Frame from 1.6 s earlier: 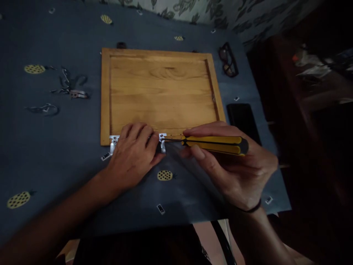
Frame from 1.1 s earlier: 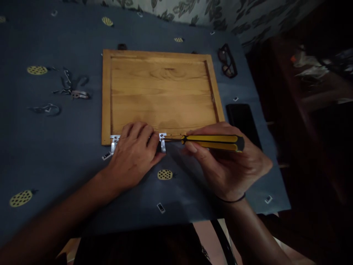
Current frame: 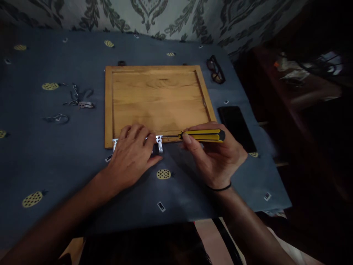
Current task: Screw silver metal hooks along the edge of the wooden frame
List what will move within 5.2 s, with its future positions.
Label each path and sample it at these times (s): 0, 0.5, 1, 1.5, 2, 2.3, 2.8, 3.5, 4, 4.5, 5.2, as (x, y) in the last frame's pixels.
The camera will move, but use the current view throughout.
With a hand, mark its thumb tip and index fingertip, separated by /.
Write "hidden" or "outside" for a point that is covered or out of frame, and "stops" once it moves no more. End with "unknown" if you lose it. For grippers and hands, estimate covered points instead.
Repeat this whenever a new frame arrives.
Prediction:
yellow and black screwdriver: (195, 135) (212, 135) (202, 139) (208, 137) (205, 137) (196, 136) (188, 129) (181, 127) (209, 126) (204, 131) (195, 131)
left hand: (157, 150)/(155, 139) (125, 139)/(126, 136) (158, 152)/(162, 126) (156, 149)/(160, 123) (156, 148)/(159, 122) (156, 148)/(159, 124) (156, 148)/(159, 124) (157, 149)/(159, 124) (157, 148)/(160, 124) stops
right hand: (179, 133)/(184, 134) (203, 131)/(203, 132) (195, 136)/(198, 135) (204, 134)/(202, 135) (192, 135)/(196, 133) (182, 134)/(187, 132) (167, 131)/(176, 127) (162, 130)/(177, 135) (194, 117)/(196, 132) (198, 125)/(198, 137) (185, 129)/(189, 135)

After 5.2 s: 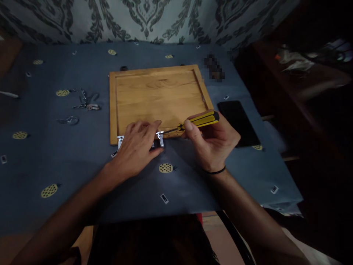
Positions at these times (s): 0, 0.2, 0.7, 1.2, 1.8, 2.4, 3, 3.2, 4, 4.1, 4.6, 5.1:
yellow and black screwdriver: (192, 124) (190, 124) (181, 126) (177, 120) (179, 119) (195, 116) (195, 118) (194, 119) (185, 121) (184, 121) (180, 119) (179, 116)
right hand: (182, 121)/(187, 128) (181, 121)/(185, 127) (161, 130)/(171, 128) (166, 124)/(166, 121) (164, 118)/(179, 126) (189, 111)/(192, 119) (188, 113)/(193, 120) (186, 115)/(192, 121) (173, 121)/(182, 126) (170, 121)/(180, 126) (165, 124)/(168, 121) (162, 120)/(172, 125)

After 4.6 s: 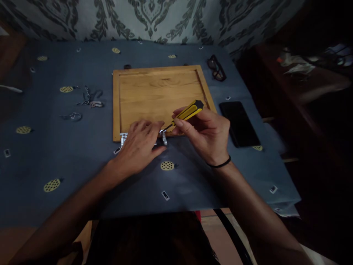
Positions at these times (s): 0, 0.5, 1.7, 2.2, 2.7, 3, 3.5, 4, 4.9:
yellow and black screwdriver: (184, 117) (182, 114) (207, 121) (199, 124) (193, 126) (193, 125) (202, 122) (206, 120) (208, 120)
left hand: (160, 144)/(164, 126) (160, 144)/(163, 125) (160, 145)/(162, 123) (151, 136)/(153, 115) (156, 142)/(157, 120) (160, 143)/(163, 122) stops
right hand: (169, 121)/(172, 118) (166, 117)/(175, 123) (191, 121)/(193, 124) (183, 124)/(186, 124) (179, 125)/(181, 128) (177, 125)/(181, 129) (188, 117)/(190, 123) (192, 117)/(195, 124) (195, 116)/(197, 121)

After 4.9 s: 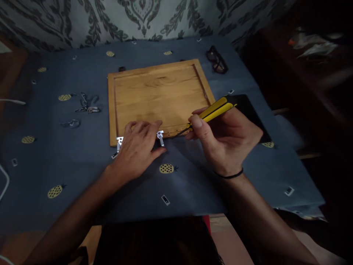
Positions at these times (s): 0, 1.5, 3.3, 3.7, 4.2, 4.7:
yellow and black screwdriver: (201, 120) (191, 110) hidden (181, 107) (179, 101) (170, 104)
silver metal hook: (93, 110) (93, 110) (90, 120) (64, 111) (86, 112) (104, 119)
left hand: (161, 145)/(161, 124) (74, 115)/(79, 108) (90, 124)/(89, 125) (55, 113)/(61, 118) (81, 117)/(80, 118) (96, 126)/(97, 118)
right hand: (187, 116)/(191, 121) (181, 112)/(186, 108) unknown

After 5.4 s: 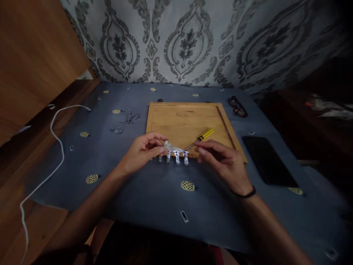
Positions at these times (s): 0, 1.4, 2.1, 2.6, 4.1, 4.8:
silver metal hook: (175, 148) hidden (203, 162) (200, 159) (196, 160) (195, 160)
left hand: (170, 150)/(168, 142) (112, 125)/(112, 126) (178, 142)/(180, 145) (187, 147)/(191, 153) (195, 163)/(191, 157) (194, 165)/(192, 156)

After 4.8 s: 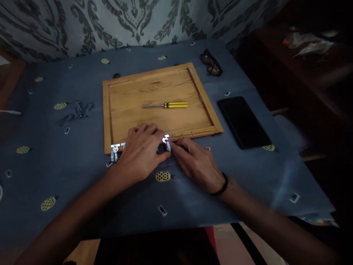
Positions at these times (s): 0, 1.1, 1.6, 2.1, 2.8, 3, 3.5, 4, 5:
left hand: (166, 150)/(163, 140) (167, 151)/(162, 144) (167, 150)/(163, 144) (167, 150)/(163, 143) (167, 150)/(164, 143) (166, 150)/(163, 143) (166, 150)/(163, 144) (166, 150)/(163, 143) (152, 141)/(151, 132)

